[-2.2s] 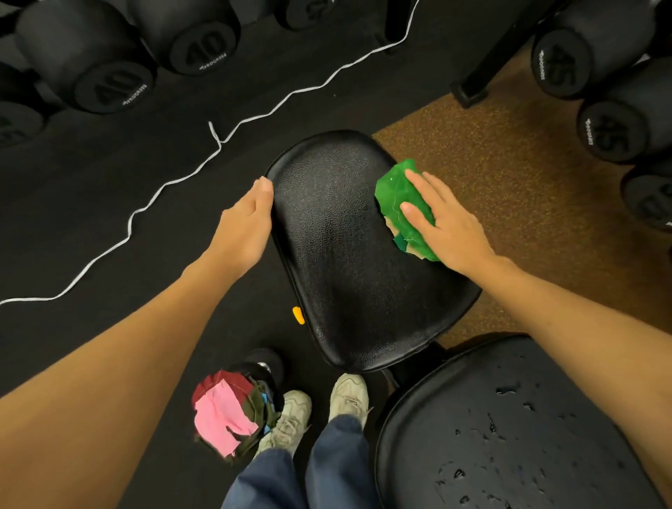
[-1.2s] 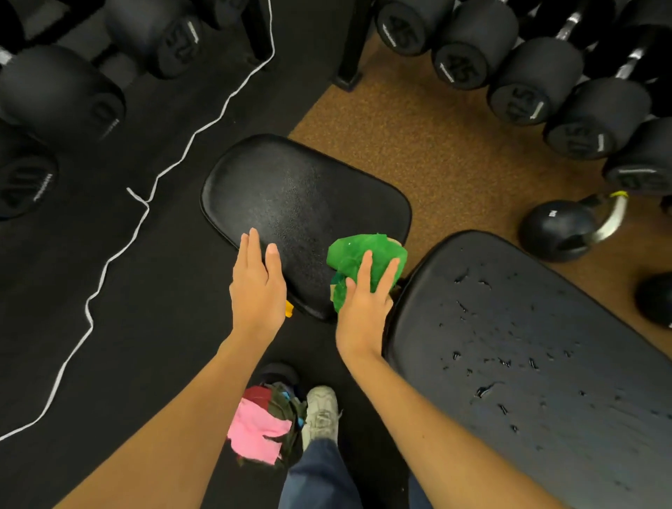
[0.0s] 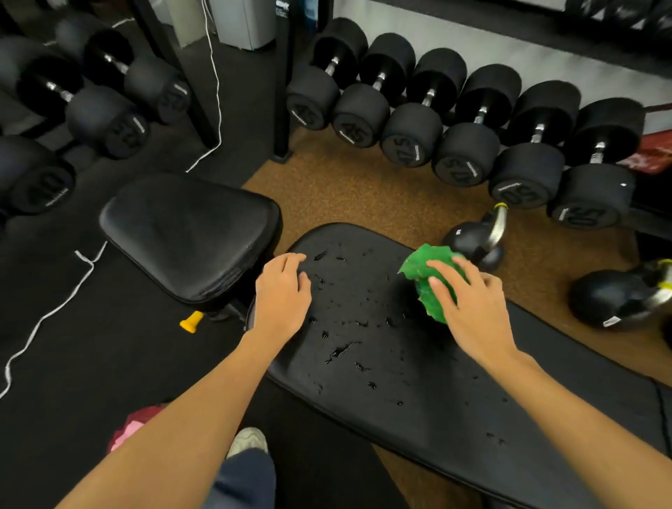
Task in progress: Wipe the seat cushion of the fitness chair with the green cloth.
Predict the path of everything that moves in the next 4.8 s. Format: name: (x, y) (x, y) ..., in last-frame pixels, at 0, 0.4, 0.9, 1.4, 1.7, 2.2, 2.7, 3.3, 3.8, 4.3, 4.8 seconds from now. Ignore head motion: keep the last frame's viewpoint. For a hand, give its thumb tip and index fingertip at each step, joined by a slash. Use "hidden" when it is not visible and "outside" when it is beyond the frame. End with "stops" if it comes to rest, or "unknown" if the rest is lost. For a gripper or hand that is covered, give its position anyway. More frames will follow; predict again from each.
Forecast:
green cloth: (435, 279) (420, 311) (429, 305) (420, 274) (369, 248) (378, 269) (411, 291) (371, 248) (317, 265) (395, 274) (363, 251)
left hand: (302, 273)/(302, 256) (301, 271)/(294, 254) (297, 273)/(294, 258) (299, 271)/(301, 263) (300, 271)/(302, 264) (302, 271)/(302, 262) (288, 269)/(288, 255) (274, 279)/(271, 260) stops
right hand: (436, 279)/(430, 268) (384, 298)/(394, 273) (402, 289)/(411, 267) (404, 259)/(408, 251) (349, 234)/(353, 221) (361, 247)/(356, 225) (379, 278)/(402, 251) (344, 234)/(360, 215) (283, 265)/(281, 251) (380, 259)/(385, 231) (329, 238)/(342, 218)

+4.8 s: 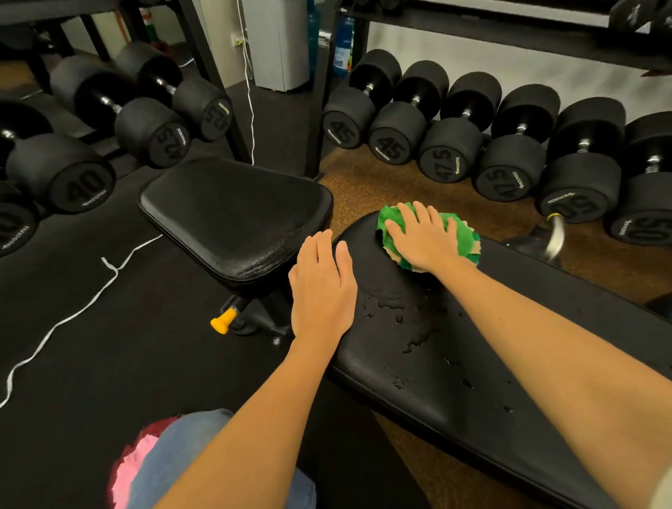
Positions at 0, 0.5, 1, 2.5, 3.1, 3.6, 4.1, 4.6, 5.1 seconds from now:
green cloth: (427, 238) (390, 257) (454, 275) (460, 250) (403, 235) (382, 283) (398, 240) (377, 289) (358, 293)
left hand: (342, 245)/(333, 230) (341, 243)/(336, 232) (338, 243)/(334, 231) (332, 240)/(337, 241) (334, 239)/(337, 232) (333, 237)/(332, 226) (332, 237)/(333, 233) (338, 244)/(344, 228) (396, 304)/(381, 263)
right hand: (390, 221)/(401, 203) (347, 252)/(340, 233) (422, 273)/(403, 251) (435, 231)/(447, 225) (364, 221)/(379, 202) (362, 277)/(341, 253) (363, 227)/(374, 206) (334, 261)/(331, 236) (524, 371)/(507, 344)

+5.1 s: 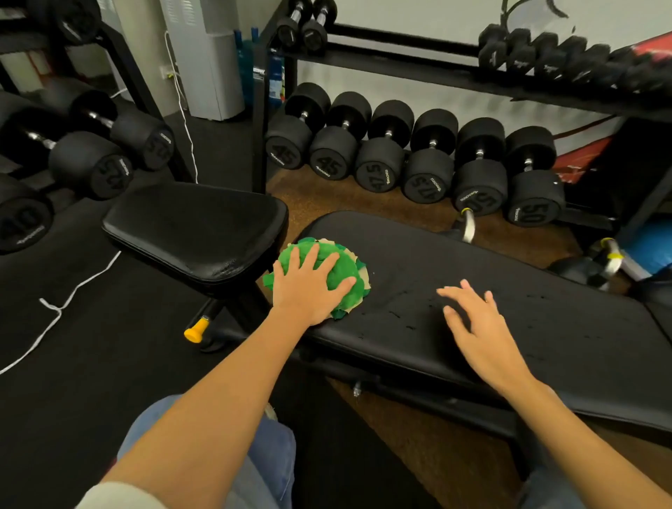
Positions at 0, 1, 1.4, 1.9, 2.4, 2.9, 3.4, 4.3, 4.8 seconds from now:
green cloth: (320, 277) (349, 319) (309, 271) (345, 305) (376, 318) (309, 278) (355, 303) (430, 334) (348, 300)
left hand: (351, 279)/(335, 252) (370, 312)/(374, 303) (319, 261)/(315, 243) (386, 306)/(363, 284) (408, 317)/(406, 307) (333, 265)/(329, 253) (395, 300)/(383, 277) (295, 253)/(287, 243) (277, 259)/(284, 246)
right hand: (446, 309)/(433, 293) (480, 328)/(478, 309) (480, 329)/(476, 310) (478, 328)/(475, 313) (481, 328)/(476, 313) (484, 329)/(478, 315) (487, 327)/(481, 314) (400, 305)/(396, 300) (313, 270)/(313, 256)

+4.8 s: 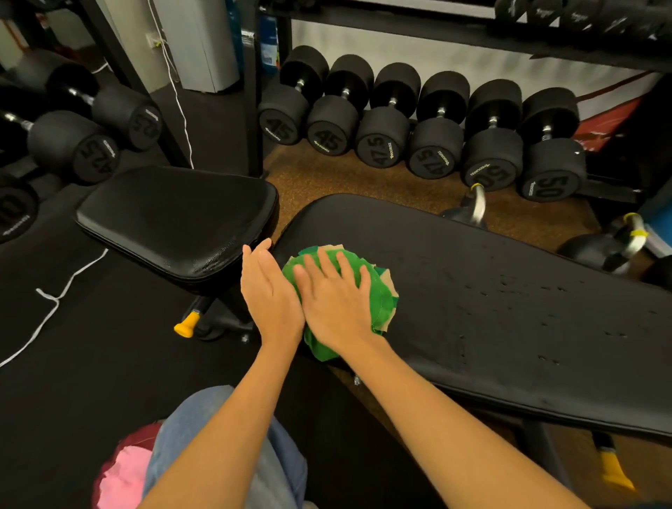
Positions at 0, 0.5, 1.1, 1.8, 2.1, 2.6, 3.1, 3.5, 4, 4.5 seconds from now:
green cloth: (340, 298) (371, 316) (475, 338) (382, 335) (462, 344) (442, 319) (396, 331) (443, 344) (575, 368) (450, 342)
left hand: (259, 255)/(268, 239) (267, 253)/(277, 239) (272, 253)/(285, 247) (279, 252)/(301, 268) (277, 252)/(298, 269) (278, 251)/(299, 270) (278, 251)/(292, 255) (278, 254)/(290, 253) (375, 274)/(374, 259) (415, 283)/(414, 266)
right hand: (299, 267)/(302, 248) (333, 291)/(330, 265) (461, 309)/(469, 275) (370, 310)/(369, 280) (459, 313)/(454, 286) (447, 280)/(453, 260) (379, 310)/(399, 295) (437, 322)/(443, 307) (575, 349)/(592, 334) (455, 323)/(456, 303)

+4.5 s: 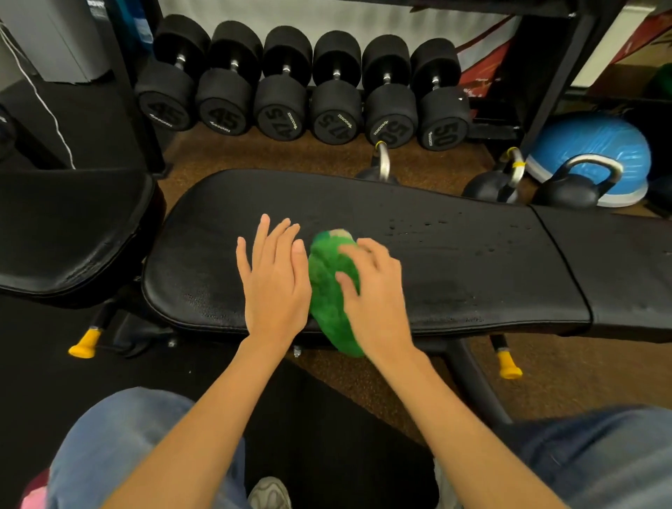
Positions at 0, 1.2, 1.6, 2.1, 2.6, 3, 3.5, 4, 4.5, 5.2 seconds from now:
green cloth: (340, 291) (516, 297) (419, 295) (565, 295) (555, 246) (518, 223) (413, 226) (441, 236) (539, 253) (404, 244)
left hand: (293, 242)/(296, 226) (310, 246)/(304, 238) (307, 246)/(303, 243) (309, 247)/(303, 244) (314, 247)/(302, 242) (317, 248)/(303, 243) stops
right hand: (342, 272)/(341, 253) (515, 283)/(519, 274) (403, 287)/(402, 270) (557, 283)/(558, 269) (541, 232)/(552, 218) (487, 202)/(492, 199) (397, 212)/(394, 194) (445, 218)/(435, 205) (536, 237)/(546, 229) (389, 234)/(405, 212)

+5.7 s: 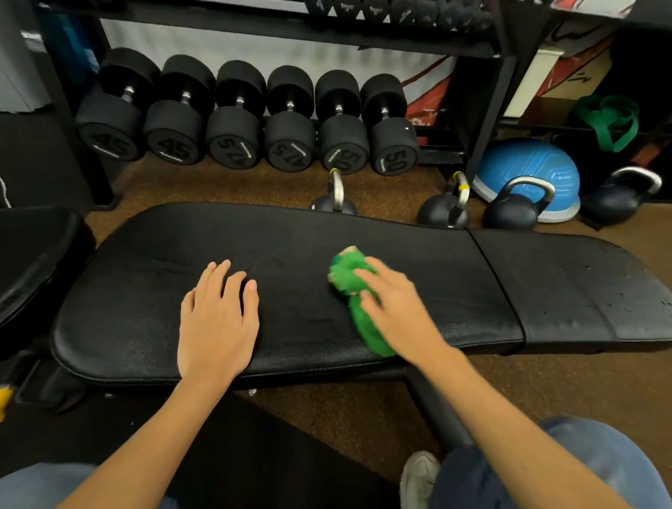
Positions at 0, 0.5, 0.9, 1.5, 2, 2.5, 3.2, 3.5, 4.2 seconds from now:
green cloth: (364, 299) (384, 284) (304, 324) (452, 313) (338, 346) (368, 334) (360, 243) (279, 235) (160, 266)
left hand: (249, 283)/(243, 277) (251, 285)/(240, 276) (247, 283)/(235, 268) (240, 281)/(232, 266) (245, 282)/(235, 269) (169, 268)/(169, 249) (95, 280)/(69, 262) (94, 279)/(74, 261) (73, 279)/(58, 256)
right hand: (365, 293)/(357, 273) (356, 273)/(376, 270) (272, 319)/(279, 300) (437, 293)/(444, 280) (308, 330)/(312, 315) (354, 304)/(344, 287) (334, 222)/(351, 211) (248, 215)/(268, 199) (108, 268)/(96, 261)

